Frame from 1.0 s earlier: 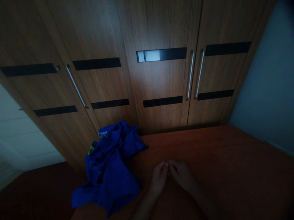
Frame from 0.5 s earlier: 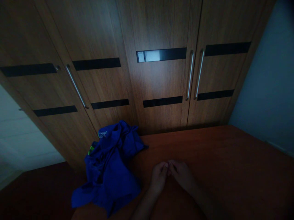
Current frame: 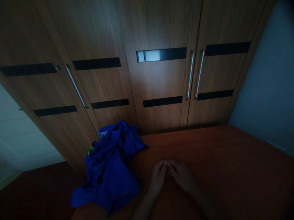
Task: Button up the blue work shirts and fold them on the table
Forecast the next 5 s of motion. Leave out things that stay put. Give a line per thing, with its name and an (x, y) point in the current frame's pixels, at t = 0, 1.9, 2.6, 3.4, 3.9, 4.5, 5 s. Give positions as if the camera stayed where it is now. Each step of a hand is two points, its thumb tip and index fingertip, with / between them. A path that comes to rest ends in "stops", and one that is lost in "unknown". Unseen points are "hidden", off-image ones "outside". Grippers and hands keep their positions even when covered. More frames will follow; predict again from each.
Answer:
blue work shirt with reflective stripes: (117, 164) (116, 158) (174, 162) (178, 172) (182, 182) (183, 181) (186, 150)
left hand: (168, 161)/(171, 171) (98, 139)/(92, 135) (149, 141)/(140, 129) (127, 142)/(127, 136) (148, 165)/(144, 157) (135, 169)/(141, 161) (114, 78)/(118, 68)
right hand: (168, 163)/(167, 171) (169, 164)/(165, 165) (191, 155)/(183, 137) (217, 122)/(213, 119) (212, 154)/(206, 146) (220, 149)/(208, 142) (258, 41)/(250, 36)

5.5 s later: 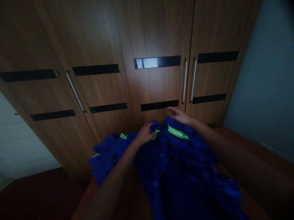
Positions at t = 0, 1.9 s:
blue work shirt with reflective stripes: (180, 174) (172, 179)
left hand: (154, 133)/(155, 123) outside/(170, 201)
right hand: (167, 111)/(167, 109) (192, 214)/(182, 201)

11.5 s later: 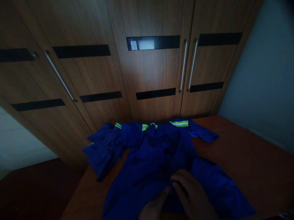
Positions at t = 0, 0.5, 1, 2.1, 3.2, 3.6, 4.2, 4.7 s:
blue work shirt with reflective stripes: (163, 171) (163, 171) (162, 169) (168, 168) (167, 171) stops
right hand: (176, 183)/(168, 183) (175, 205)/(178, 213) (173, 171)/(170, 156) (187, 173)/(187, 159) (176, 171)/(175, 169) (176, 170)/(173, 164) (173, 176)/(168, 164) (176, 172)/(169, 166)

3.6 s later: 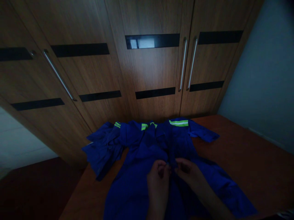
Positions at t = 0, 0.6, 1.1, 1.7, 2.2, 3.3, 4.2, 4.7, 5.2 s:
left hand: (168, 166)/(168, 166) (167, 167)/(171, 166) (167, 166)/(168, 166) (168, 167)/(169, 168) (164, 168)/(164, 168) (166, 160)/(162, 155) (152, 206)/(158, 196) unknown
right hand: (175, 169)/(172, 164) (171, 175)/(167, 164) (175, 171)/(168, 165) (173, 168)/(171, 171) (172, 168)/(168, 170) (178, 162)/(174, 159) (183, 178)/(180, 164) (189, 218)/(182, 203) (193, 208)/(191, 214)

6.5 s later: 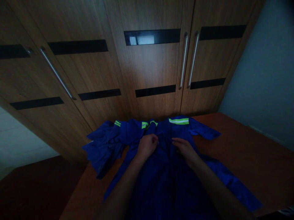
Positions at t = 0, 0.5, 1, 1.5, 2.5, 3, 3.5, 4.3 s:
left hand: (156, 141)/(159, 140) (162, 135)/(163, 133) (163, 141)/(161, 140) (160, 143)/(161, 143) (161, 143)/(164, 143) (161, 143)/(164, 142) (160, 141)/(160, 141) (163, 146)/(164, 144)
right hand: (172, 142)/(171, 140) (168, 136)/(167, 137) (167, 142)/(165, 141) (169, 142)/(168, 138) (167, 144)/(165, 140) (165, 148)/(162, 140) (163, 146)/(160, 141) (167, 142)/(167, 147)

